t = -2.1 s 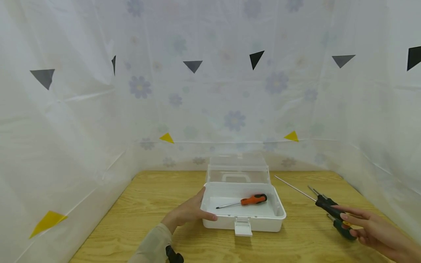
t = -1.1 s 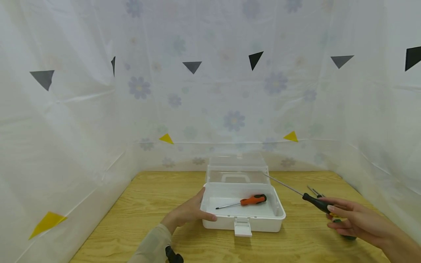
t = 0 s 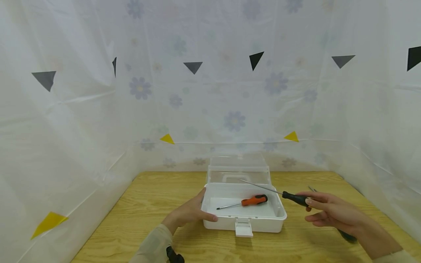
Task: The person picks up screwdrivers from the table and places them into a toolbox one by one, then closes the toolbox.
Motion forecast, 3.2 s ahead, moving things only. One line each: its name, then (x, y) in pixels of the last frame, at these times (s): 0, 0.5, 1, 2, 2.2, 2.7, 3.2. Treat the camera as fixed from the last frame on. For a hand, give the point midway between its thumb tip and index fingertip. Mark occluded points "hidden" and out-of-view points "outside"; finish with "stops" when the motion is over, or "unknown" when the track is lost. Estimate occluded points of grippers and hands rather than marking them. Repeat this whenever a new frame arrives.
long black screwdriver with yellow end: (284, 194) (274, 194) (265, 193) (255, 195) (255, 196) (251, 202) hidden
right hand: (306, 198) (296, 196) (286, 194) (276, 193) (275, 193) (271, 194) unknown

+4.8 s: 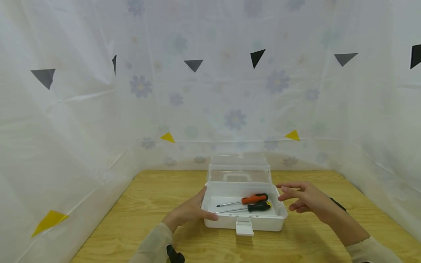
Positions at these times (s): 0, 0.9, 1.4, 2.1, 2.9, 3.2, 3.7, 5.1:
right hand: (281, 187) (289, 186) (293, 187) (296, 188) (305, 192) (311, 194) (321, 198) (335, 214)

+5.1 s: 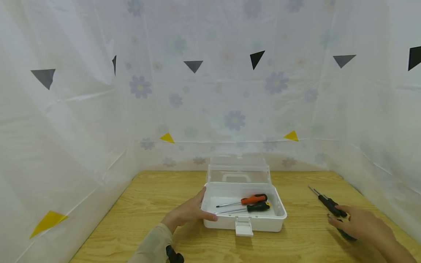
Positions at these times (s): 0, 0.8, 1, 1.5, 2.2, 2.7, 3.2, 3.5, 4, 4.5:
stubby green screwdriver: (341, 229) (340, 225) (340, 224) (338, 219) (332, 212) (331, 210) (327, 208) (323, 205) (311, 199) (302, 196)
right hand: (333, 215) (337, 229) (337, 228) (337, 220) (334, 213) (333, 210) (330, 208) (327, 205) (316, 197) (306, 193)

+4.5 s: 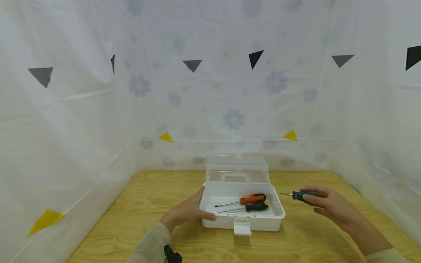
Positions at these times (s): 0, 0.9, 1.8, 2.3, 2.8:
stubby green screwdriver: (300, 196) (285, 193) (265, 196) (265, 199) (263, 210)
right hand: (305, 192) (288, 190) (268, 193) (263, 199) unknown

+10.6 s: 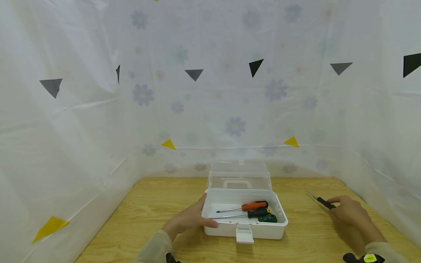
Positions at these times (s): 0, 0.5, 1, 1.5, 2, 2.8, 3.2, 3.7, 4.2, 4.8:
slim black screwdriver: (321, 198) (319, 194) (318, 189) (316, 189) (312, 188) (306, 185) (299, 186) (286, 187) (275, 185) (264, 184)

